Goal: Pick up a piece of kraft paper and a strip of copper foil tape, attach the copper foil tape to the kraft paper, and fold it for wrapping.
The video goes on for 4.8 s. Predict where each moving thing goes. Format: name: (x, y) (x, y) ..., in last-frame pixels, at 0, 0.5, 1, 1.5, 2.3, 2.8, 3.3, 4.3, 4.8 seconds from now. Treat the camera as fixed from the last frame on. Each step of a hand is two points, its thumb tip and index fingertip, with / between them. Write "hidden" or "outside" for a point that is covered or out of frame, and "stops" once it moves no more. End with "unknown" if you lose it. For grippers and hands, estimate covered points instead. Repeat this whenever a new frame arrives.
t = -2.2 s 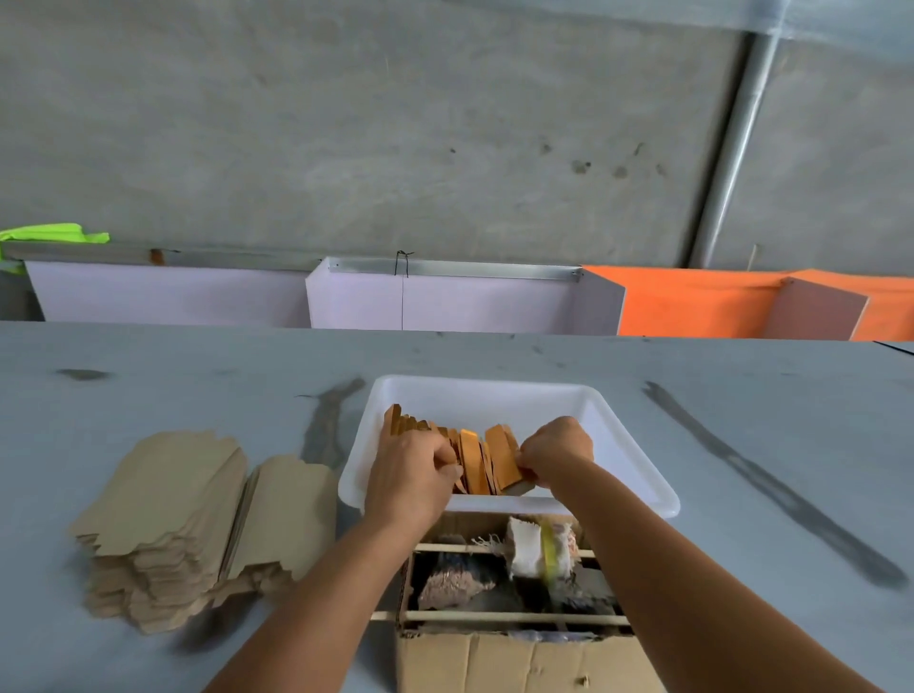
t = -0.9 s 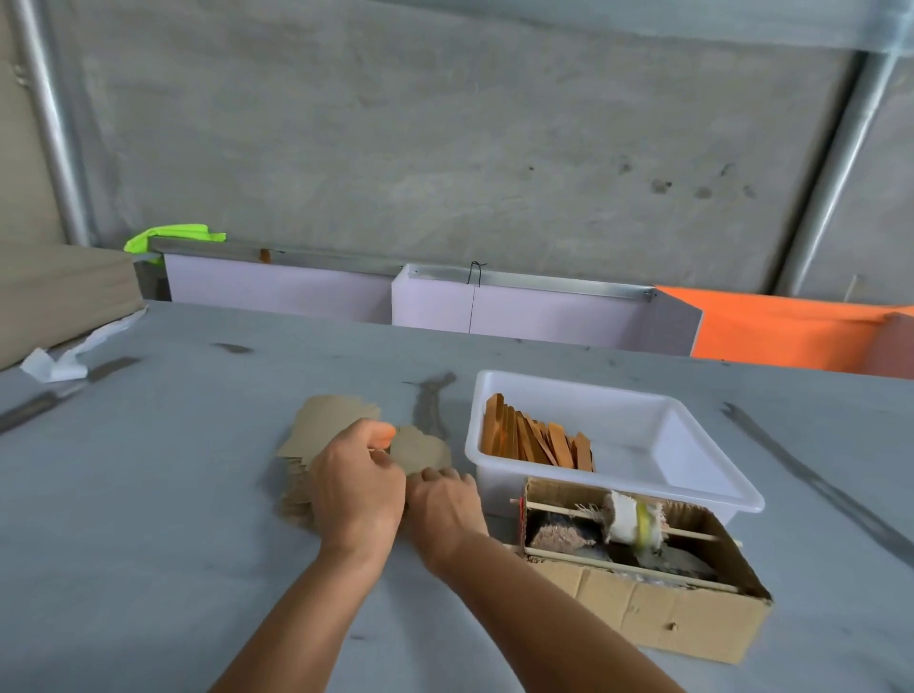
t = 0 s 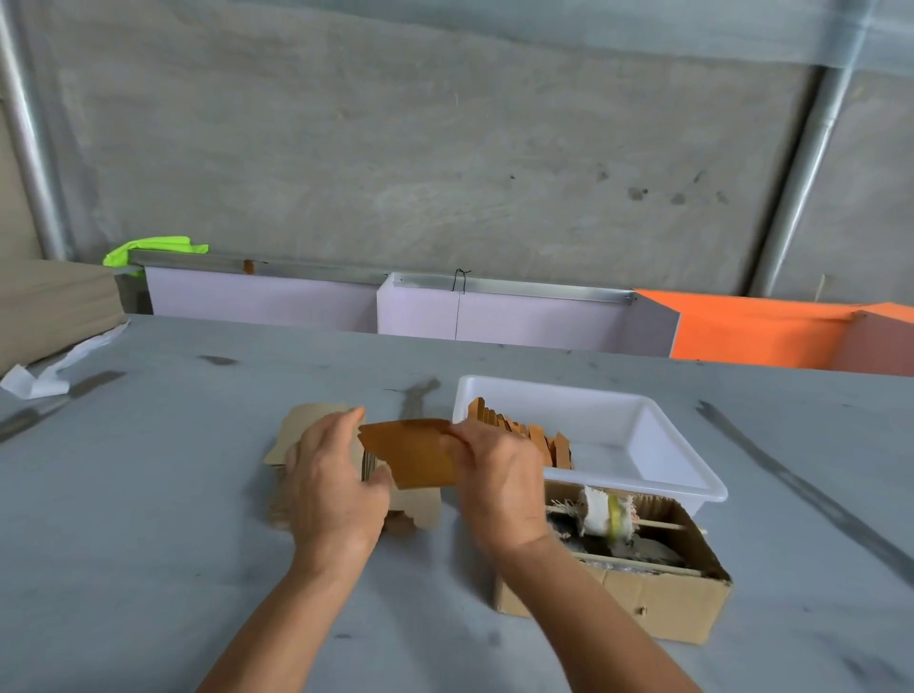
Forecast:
gold foil kraft paper box blank: (411, 451) (592, 561) outside outside outside outside outside outside outside
left hand: (377, 466)/(360, 410) (526, 524)/(541, 522) outside outside outside outside (508, 665)/(552, 653) outside/(559, 653) outside/(550, 657)
right hand: (454, 448)/(451, 462) (621, 553)/(624, 544) outside outside outside outside outside (609, 682)/(586, 642) (612, 685)/(587, 639)

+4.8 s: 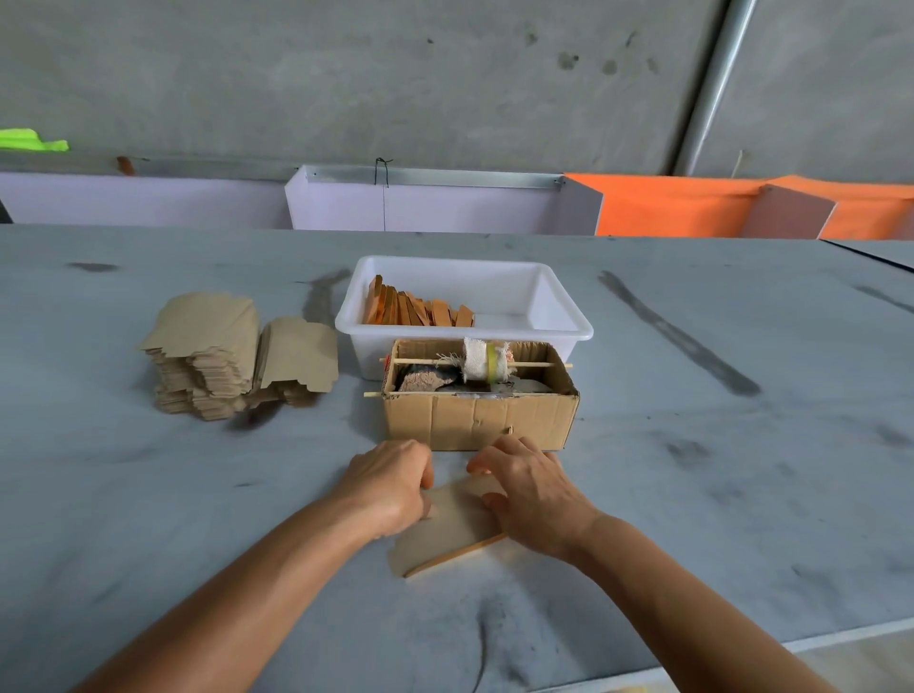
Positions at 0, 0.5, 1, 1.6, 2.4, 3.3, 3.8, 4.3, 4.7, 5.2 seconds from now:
gold foil kraft paper box blank: (451, 524) (459, 509) (457, 509) (463, 511) (466, 512) (463, 503) (481, 452) (481, 413) (485, 427) (484, 437)
left hand: (436, 499)/(429, 475) (440, 487)/(449, 456) (432, 464)/(440, 459) (402, 550)/(399, 532) (407, 480)/(454, 459) (428, 495)/(416, 509) (441, 443)/(436, 437) (444, 431)/(444, 431) (443, 428)/(438, 424) (447, 443)/(447, 438)
right hand: (478, 485)/(461, 457) (485, 470)/(469, 448) (487, 465)/(470, 471) (497, 475)/(477, 482) (514, 491)/(472, 470) (498, 522)/(493, 511) (529, 456)/(526, 462) (537, 440)/(544, 421) (541, 440)/(533, 444) (537, 450)/(532, 452)

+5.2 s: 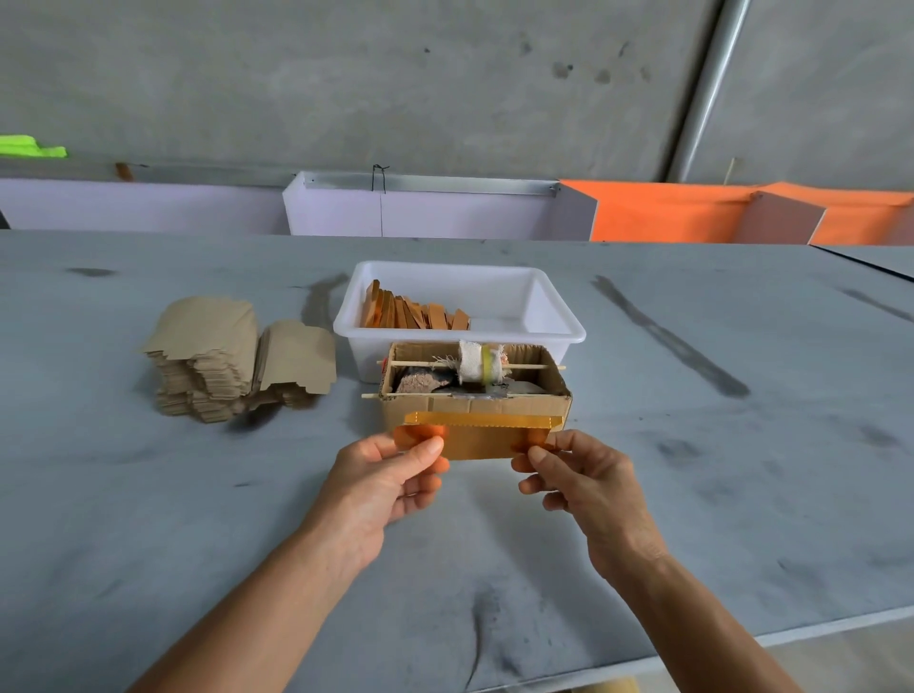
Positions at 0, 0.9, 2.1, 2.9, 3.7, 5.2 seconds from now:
gold foil kraft paper box blank: (480, 436) (482, 431) (467, 431) (471, 435) (478, 439) (479, 475)
left hand: (444, 442)/(443, 437) (449, 444)/(448, 439) (444, 447)/(439, 443) (455, 450)/(423, 417) (451, 437)/(440, 428) (462, 476)/(458, 460)
right hand: (531, 449)/(526, 450) (528, 445)/(518, 451) (509, 455)/(516, 453) (479, 455)/(500, 438) (508, 454)/(514, 468) (499, 468)/(490, 448)

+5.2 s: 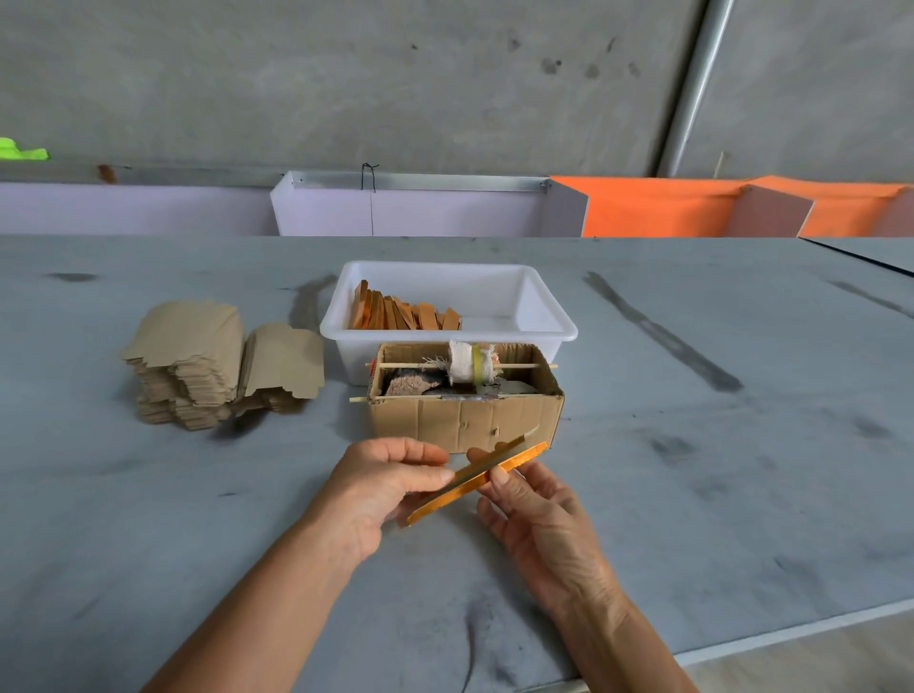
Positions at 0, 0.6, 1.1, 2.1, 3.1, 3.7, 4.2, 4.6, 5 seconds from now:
gold foil kraft paper box blank: (470, 479) (460, 469) (473, 460) (456, 426) (449, 430) (450, 429) (452, 429) (455, 434) (449, 427)
left hand: (452, 480)/(448, 464) (452, 496)/(457, 458) (470, 498)/(458, 455) (454, 440)/(445, 437) (449, 437)/(444, 434) stops
right hand: (490, 472)/(481, 451) (476, 473)/(465, 468) (476, 462)/(491, 480) (483, 445)/(482, 447) (483, 389)/(501, 383) (479, 388)/(500, 369) (476, 386)/(496, 365) (485, 380)/(491, 371) (489, 380)/(494, 365)

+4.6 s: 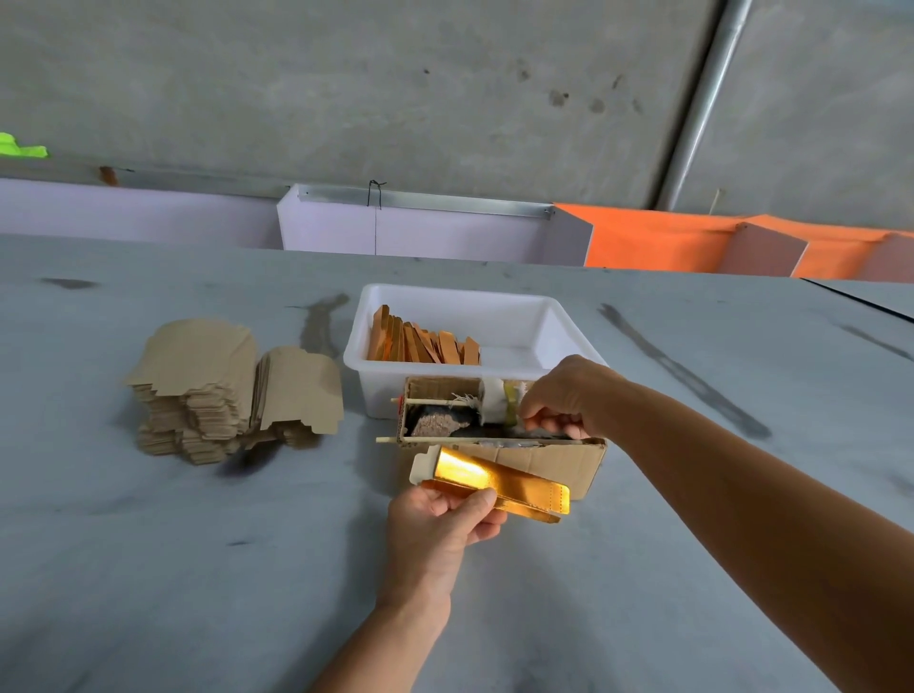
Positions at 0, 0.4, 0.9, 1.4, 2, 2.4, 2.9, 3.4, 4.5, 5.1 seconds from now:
gold foil kraft paper box blank: (494, 483) (486, 475) (482, 471) (482, 467) (479, 470) (466, 484) (455, 481) (476, 480) stops
left hand: (491, 491)/(486, 486) (483, 484)/(479, 481) (476, 482)/(471, 477) (477, 478)/(475, 478) (477, 478)/(470, 475) (467, 493)/(463, 493) (455, 487)/(450, 488) (478, 486)/(475, 480) (488, 489)/(493, 490) (486, 493)/(489, 495)
right hand: (522, 422)/(529, 413) (528, 423)/(535, 408) (526, 422)/(529, 405) (517, 448)/(536, 435) (513, 452)/(533, 447) (517, 460)/(538, 455) (529, 466)/(545, 460) (506, 505)/(532, 493) (514, 504)/(512, 490) (503, 504)/(502, 491)

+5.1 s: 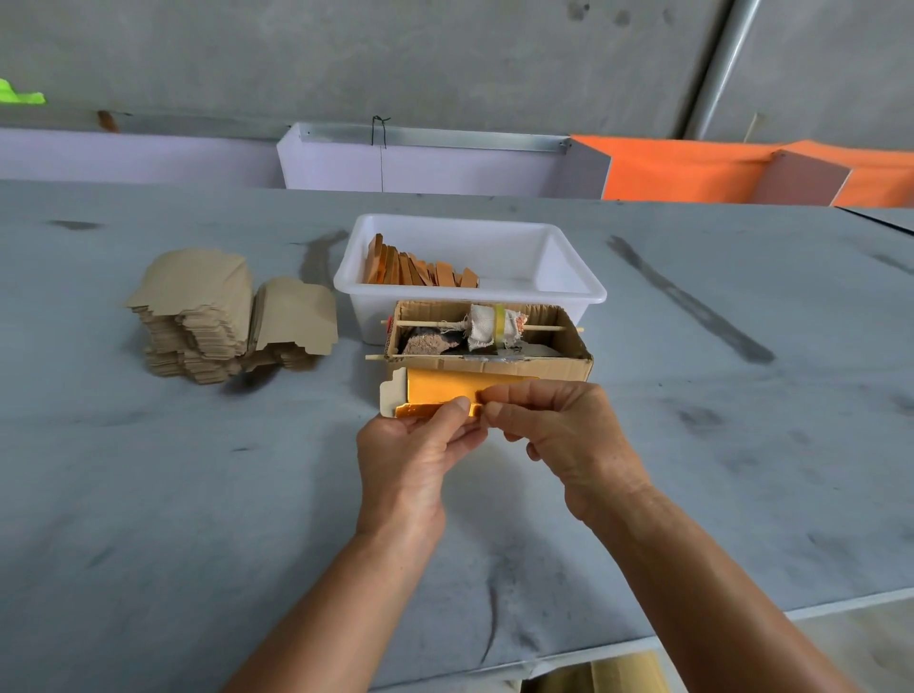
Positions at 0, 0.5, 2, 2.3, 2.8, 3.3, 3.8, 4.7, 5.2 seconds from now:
gold foil kraft paper box blank: (454, 393) (455, 392) (467, 390) (484, 410) (487, 415) (510, 385) (480, 261) (436, 255) (423, 256)
left hand: (467, 401)/(468, 401) (473, 401)/(471, 386) (479, 378)/(451, 387) (496, 401)/(459, 401) (497, 403)/(470, 409) (469, 394)/(463, 393) (443, 294)/(440, 285) (420, 267)/(444, 275) (288, 245)/(310, 212)
right hand: (481, 409)/(479, 396) (477, 415)/(472, 401) (475, 412)/(504, 386) (486, 426)/(509, 413) (490, 419)/(500, 415) (489, 387)/(504, 384) (463, 292)/(462, 289) (448, 281)/(445, 285) (325, 268)/(317, 267)

